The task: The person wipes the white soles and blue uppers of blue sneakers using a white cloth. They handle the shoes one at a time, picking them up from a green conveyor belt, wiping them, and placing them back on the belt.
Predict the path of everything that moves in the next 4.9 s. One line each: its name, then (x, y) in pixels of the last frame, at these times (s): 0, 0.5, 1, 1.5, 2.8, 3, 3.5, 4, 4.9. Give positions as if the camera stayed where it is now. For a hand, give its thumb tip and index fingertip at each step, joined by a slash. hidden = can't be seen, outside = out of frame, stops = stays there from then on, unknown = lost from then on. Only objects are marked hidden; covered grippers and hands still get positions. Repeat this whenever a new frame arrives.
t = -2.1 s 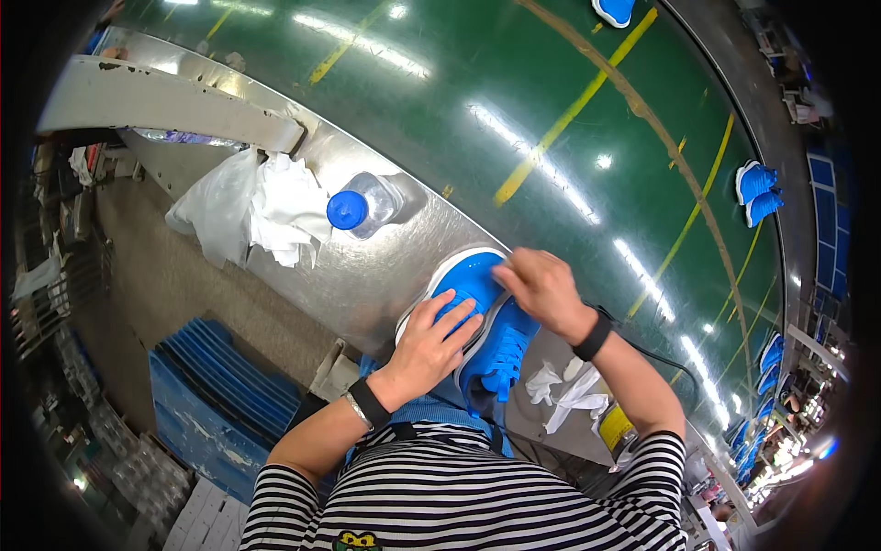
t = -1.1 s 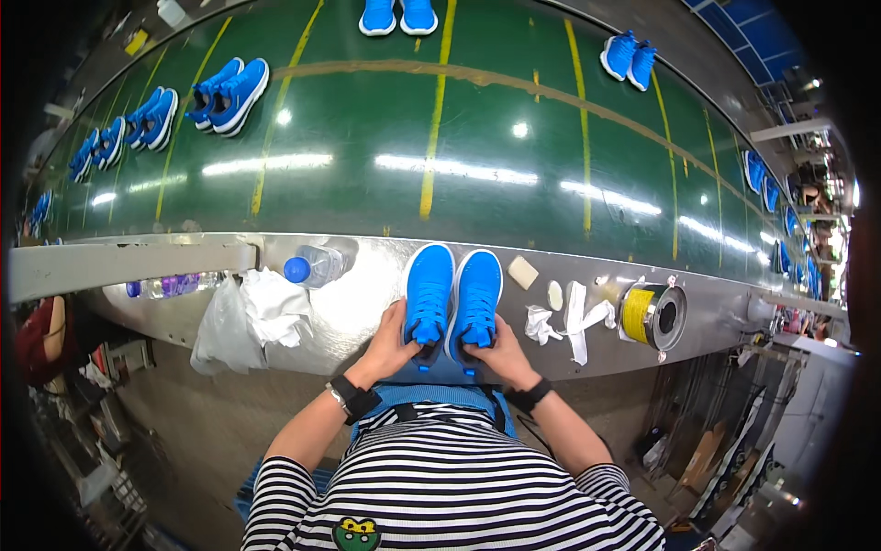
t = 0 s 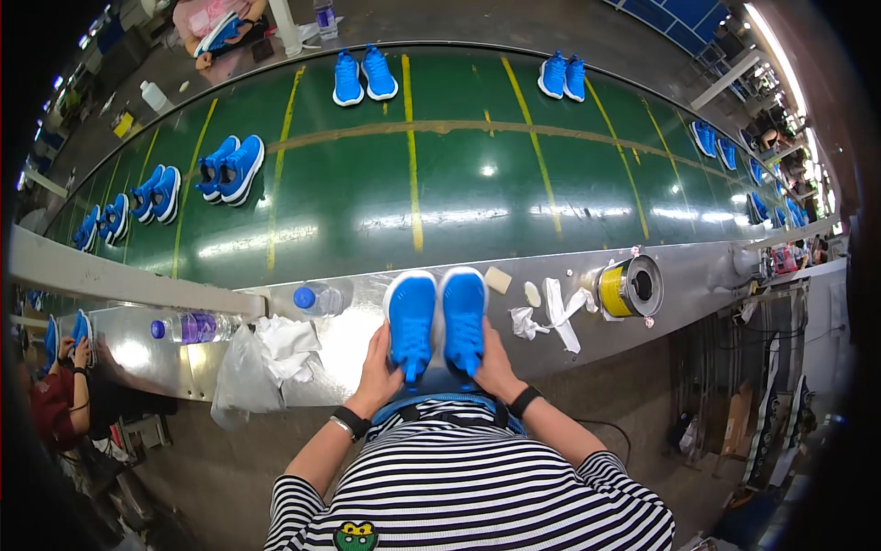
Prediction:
blue sneaker with white sole: (410, 320) (417, 307) (581, 156) (592, 137) (609, 157) stops
blue sneaker with white sole: (464, 317) (460, 299) (602, 188) (617, 140) (633, 161) stops
blue sneaker with white sole: (219, 167) (219, 167) (219, 167) (219, 167) (333, 218) (371, 267) (379, 314) (382, 317) (413, 318)
blue sneaker with white sole: (242, 169) (242, 169) (242, 169) (242, 169) (372, 240) (412, 291) (425, 317) (432, 314) (478, 314)
small crumpled white cloth: (526, 324) (526, 324) (526, 324) (526, 324) (527, 316) (537, 315) (567, 301) stops
beige rectangular rubber block: (497, 280) (497, 280) (497, 280) (497, 280) (497, 280) (497, 280) (496, 278) (527, 281) (527, 281)
left hand: (400, 364)/(387, 323) (411, 347)/(391, 316) (426, 313)/(422, 292) (383, 232)/(375, 213) (361, 272)/(349, 244) (412, 346)/(400, 319) (431, 379)/(425, 358) (385, 354)/(374, 335) (407, 343)/(411, 332)
right hand: (464, 355)/(485, 316) (435, 371)/(426, 351) (581, 165)/(570, 179) (607, 168)/(607, 159) (526, 346)/(518, 334) (543, 335)/(535, 327) (503, 300)/(494, 286) (445, 345)/(455, 305) (494, 329)/(488, 309)

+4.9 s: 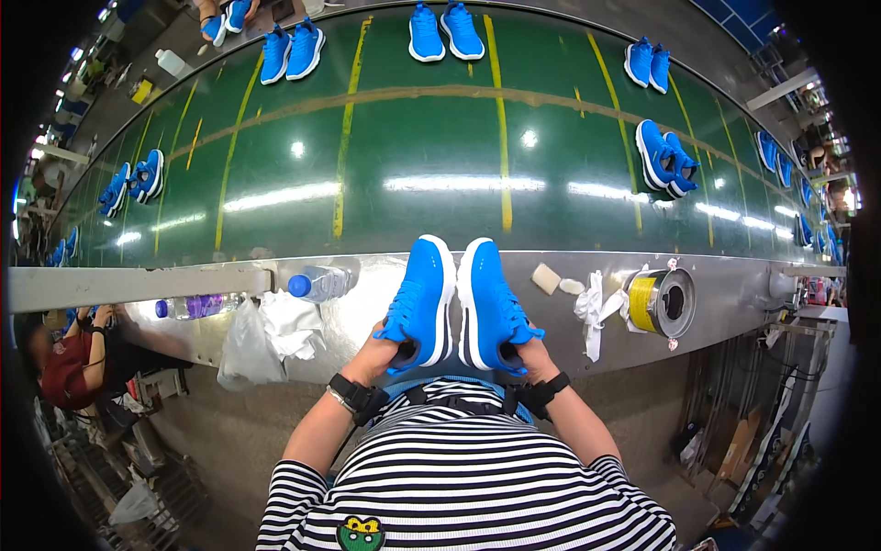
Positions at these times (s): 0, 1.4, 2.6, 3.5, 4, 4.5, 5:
blue sneaker with white sole: (420, 303) (414, 303) (423, 305) (407, 293) (419, 267) (426, 277) (419, 284)
blue sneaker with white sole: (489, 306) (489, 301) (475, 304) (490, 287) (484, 263) (474, 278) (478, 288)
left hand: (409, 332)/(415, 320) (405, 344)/(379, 297) (398, 303)/(398, 290) (384, 268)/(403, 279) (391, 254)/(421, 255) (403, 275)/(424, 275) (408, 314)/(414, 303)
right hand: (502, 328)/(500, 303) (504, 338)/(525, 294) (500, 301)/(493, 292) (525, 280)/(506, 276) (519, 258)/(492, 250) (498, 279)/(489, 273) (494, 314)/(489, 297)

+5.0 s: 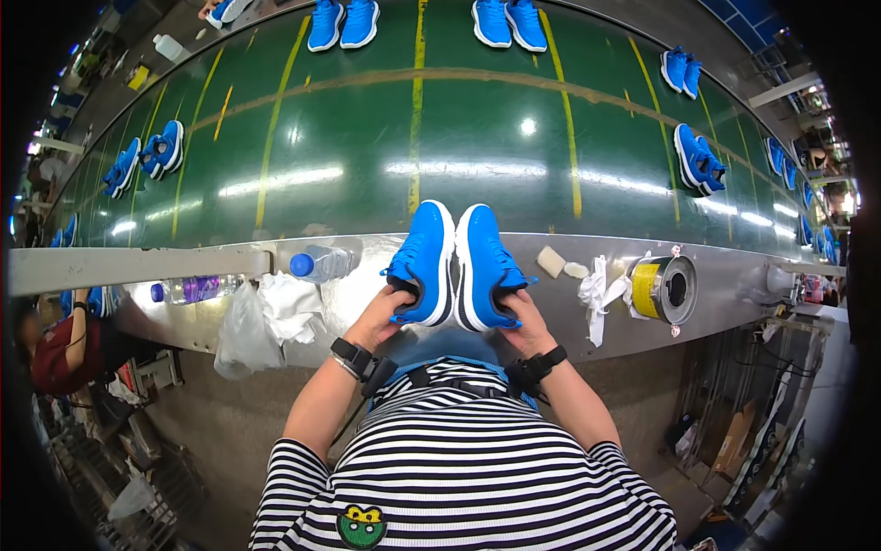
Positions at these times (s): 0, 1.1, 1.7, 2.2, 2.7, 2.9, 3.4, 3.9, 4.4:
blue sneaker with white sole: (424, 264) (425, 276) (423, 264) (437, 266) (563, 139) (569, 137) (596, 140) stops
blue sneaker with white sole: (485, 269) (488, 278) (471, 261) (483, 250) (598, 134) (606, 132) (627, 144) stops
blue sneaker with white sole: (154, 154) (154, 154) (154, 154) (154, 154) (154, 154) (154, 154) (154, 154) (170, 149) (178, 158)
blue sneaker with white sole: (171, 147) (171, 147) (171, 147) (171, 147) (171, 147) (171, 147) (171, 147) (188, 133) (196, 148)
left hand: (412, 295)/(418, 285) (412, 313)/(422, 298) (422, 306)/(415, 284) (443, 304)/(435, 286) (418, 346)/(414, 329) (314, 359)/(322, 357) (187, 224)/(184, 212) (202, 137)/(204, 133) (211, 162)/(207, 151)
right hand: (500, 296)/(495, 280) (501, 310)/(494, 289) (480, 303)/(488, 274) (465, 329)/(468, 306) (571, 182)/(574, 154) (562, 160)/(568, 131) (142, 265)/(124, 182) (129, 214)/(145, 197) (100, 280)/(96, 236)

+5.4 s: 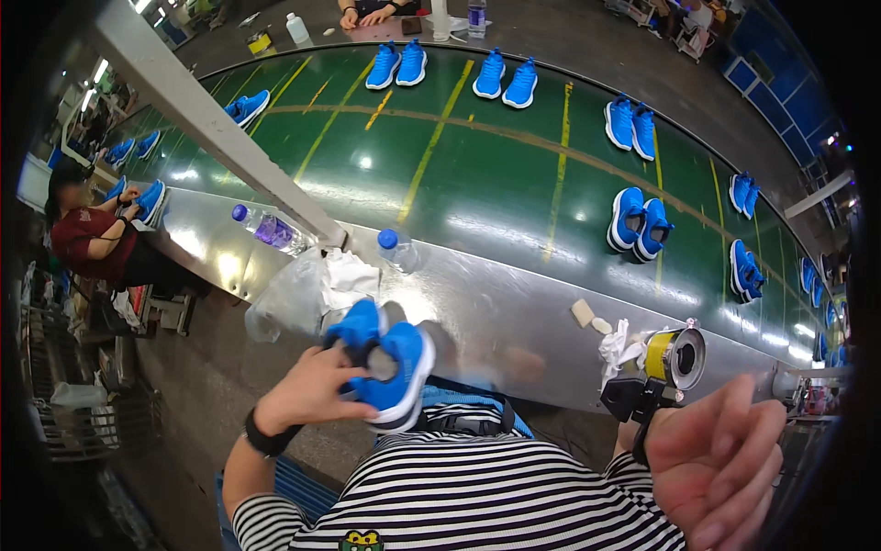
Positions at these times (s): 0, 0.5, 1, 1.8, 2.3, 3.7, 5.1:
blue sneaker with white sole: (355, 335) (462, 283) (460, 286) (451, 290) (453, 296) (433, 278) (433, 278)
blue sneaker with white sole: (399, 375) (501, 307) (495, 304) (497, 306) (511, 306) (487, 305) (507, 298)
clear plastic bottle with blue cap: (399, 251) (399, 251) (366, 240) (343, 238) stops
small crumpled white cloth: (613, 346) (613, 346) (613, 346) (613, 346) (613, 346) (597, 344) (576, 331)
left hand: (372, 417)/(367, 379) (464, 347)/(459, 314) (378, 247)/(352, 227) (439, 310)/(441, 293) (436, 308)/(445, 299) (476, 306)/(471, 266) (549, 346)/(571, 328)
right hand: outside/(726, 544) (517, 362)/(529, 345) (503, 347)/(521, 333) (503, 330)/(508, 313) (518, 333)/(523, 308) (596, 345)/(600, 342) (590, 335)/(587, 324)

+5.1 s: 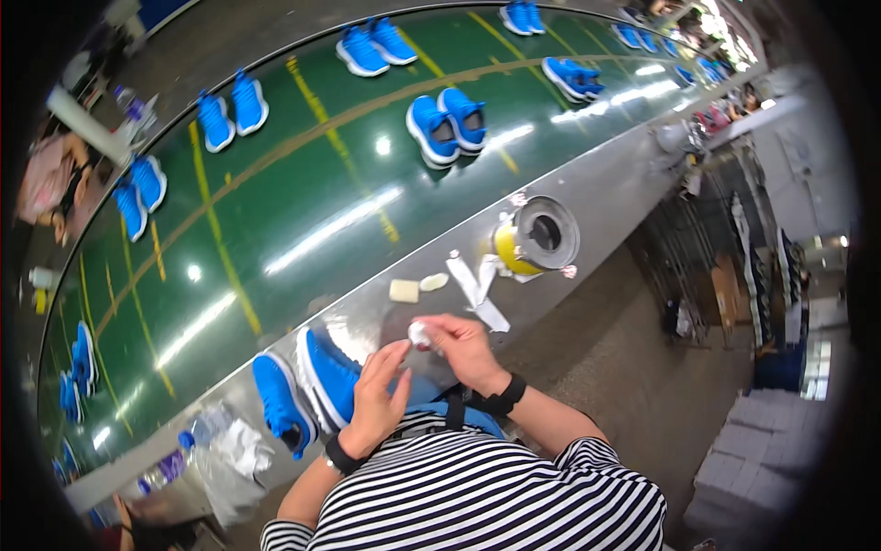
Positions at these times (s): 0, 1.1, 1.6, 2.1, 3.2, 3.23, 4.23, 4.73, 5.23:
blue sneaker with white sole: (330, 379) (343, 365) (335, 371) (364, 391) (373, 393) (374, 394) (373, 394) (370, 398) (366, 398)
small crumpled white cloth: (420, 333) (540, 237) (568, 231) (383, 334) (356, 339) (355, 336) (360, 343) (363, 362) (365, 370)
left hand: (407, 374)/(409, 345) (335, 384)/(335, 365) (337, 380)/(295, 366) (358, 377)/(341, 367) (380, 392)/(349, 372) stops
right hand: (437, 323)/(426, 312) (545, 239)/(541, 234) (575, 232)/(573, 224) (395, 331)/(383, 325) (360, 345)/(358, 340) (361, 345)/(358, 340) (371, 351)/(361, 345) (374, 366)/(363, 361) (371, 371)/(365, 367)

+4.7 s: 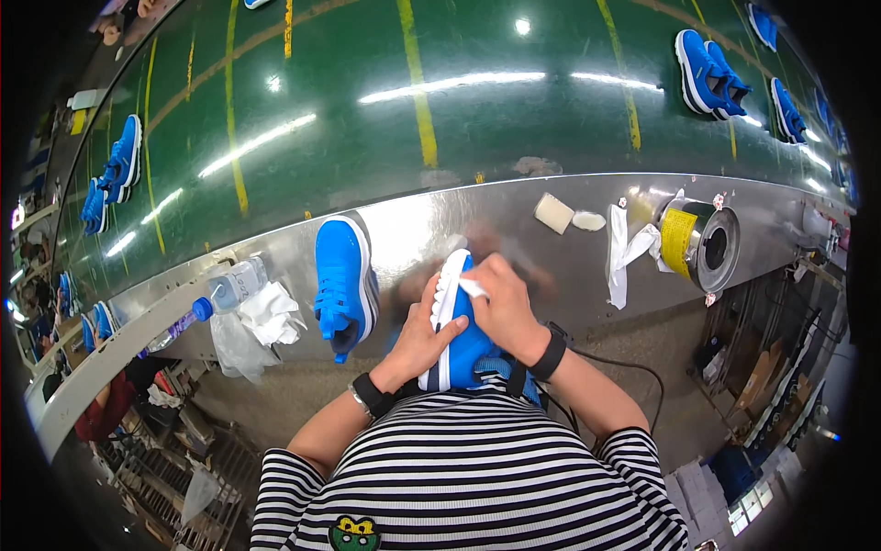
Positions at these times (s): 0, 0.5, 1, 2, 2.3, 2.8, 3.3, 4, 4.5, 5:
blue sneaker with white sole: (457, 328) (455, 329) (457, 328) (390, 402) (388, 407) (398, 412) stops
small crumpled white cloth: (472, 287) (469, 298) (477, 253) (481, 366) (489, 366) (498, 375) (502, 375) (510, 383) (505, 377) (509, 376)
left hand: (462, 322)/(435, 274) (464, 320)/(439, 271) (461, 321)/(435, 274) (420, 387)/(430, 369) (411, 396)/(423, 376) (426, 404)/(444, 372) (437, 410)/(445, 375) stops
right hand: (476, 288)/(466, 278) (470, 294)/(465, 286) (474, 258)/(471, 250) (465, 373)/(464, 366) (478, 374)/(473, 367) (479, 384)/(483, 375) (482, 386)/(489, 382) (493, 390)/(495, 379) (484, 387)/(489, 382) (485, 384)/(492, 382)

